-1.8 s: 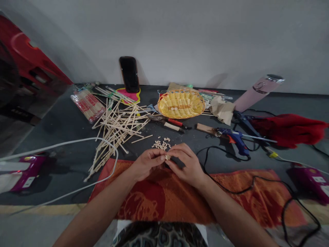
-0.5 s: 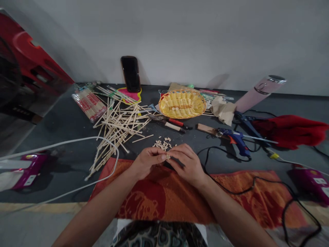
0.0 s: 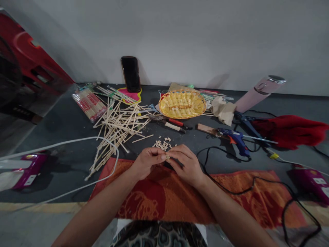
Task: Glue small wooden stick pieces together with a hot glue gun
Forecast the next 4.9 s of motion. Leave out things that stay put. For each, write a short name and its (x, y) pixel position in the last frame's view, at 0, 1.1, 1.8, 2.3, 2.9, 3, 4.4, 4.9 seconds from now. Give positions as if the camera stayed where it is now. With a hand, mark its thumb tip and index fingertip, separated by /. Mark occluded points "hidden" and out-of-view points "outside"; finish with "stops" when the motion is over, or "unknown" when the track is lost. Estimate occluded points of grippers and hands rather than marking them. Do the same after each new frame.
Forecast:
small glued wooden stick bundle: (168, 156) (168, 158) (168, 158) (176, 151) (169, 159) (169, 159) (163, 150) (166, 155)
left hand: (166, 156)/(166, 157) (167, 159)/(166, 161) (166, 157)/(167, 159) (165, 157)/(163, 158) (167, 158)/(169, 157) (167, 157)/(169, 157) (163, 150)/(165, 153) (165, 155)/(167, 157)
right hand: (169, 159)/(165, 155) (168, 161)/(166, 157) (170, 162)/(166, 156) (176, 154)/(174, 148) (168, 163)/(167, 156) (168, 163)/(166, 155) (174, 159)/(170, 151) (175, 157)/(172, 154)

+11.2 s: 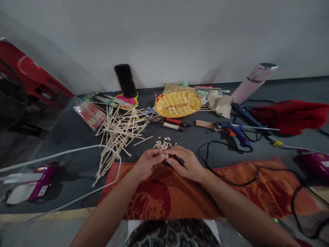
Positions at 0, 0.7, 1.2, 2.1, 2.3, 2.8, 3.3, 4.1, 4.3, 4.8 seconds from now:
right hand: (169, 160)/(163, 153) (168, 160)/(163, 156) (169, 158)/(164, 157) (169, 157)/(165, 155) (169, 157)/(164, 154) (170, 156)/(164, 150) (170, 156)/(164, 150) (170, 155)/(166, 152) (172, 154)/(168, 156) (178, 149)/(178, 157)

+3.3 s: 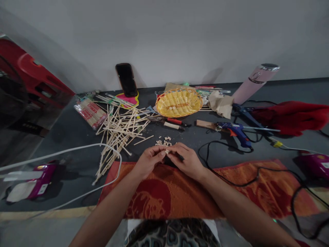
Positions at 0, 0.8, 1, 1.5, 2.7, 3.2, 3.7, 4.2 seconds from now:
right hand: (171, 155)/(165, 150) (171, 154)/(167, 151) (172, 154)/(169, 155) (179, 149)/(179, 156) (170, 157)/(164, 150) (171, 155)/(167, 152) (171, 155)/(166, 150) (171, 155)/(168, 152)

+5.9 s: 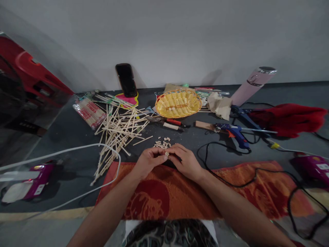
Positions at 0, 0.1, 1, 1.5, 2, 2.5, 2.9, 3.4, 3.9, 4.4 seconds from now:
small glued wooden stick bundle: (167, 154) (166, 154) (167, 155) (167, 157) (167, 156) (171, 150) (172, 148) (168, 153) stops
left hand: (168, 157)/(168, 156) (168, 157)/(168, 156) (166, 154)/(167, 156) (167, 157)/(167, 158) (165, 156)/(165, 160) (163, 150)/(163, 156) (162, 151)/(160, 156) (167, 154)/(169, 154) stops
right hand: (170, 155)/(164, 152) (170, 155)/(163, 152) (167, 159)/(163, 154) (167, 159)/(163, 156) (167, 159)/(163, 156) (172, 152)/(168, 148) (173, 151)/(170, 147) (169, 156)/(165, 151) stops

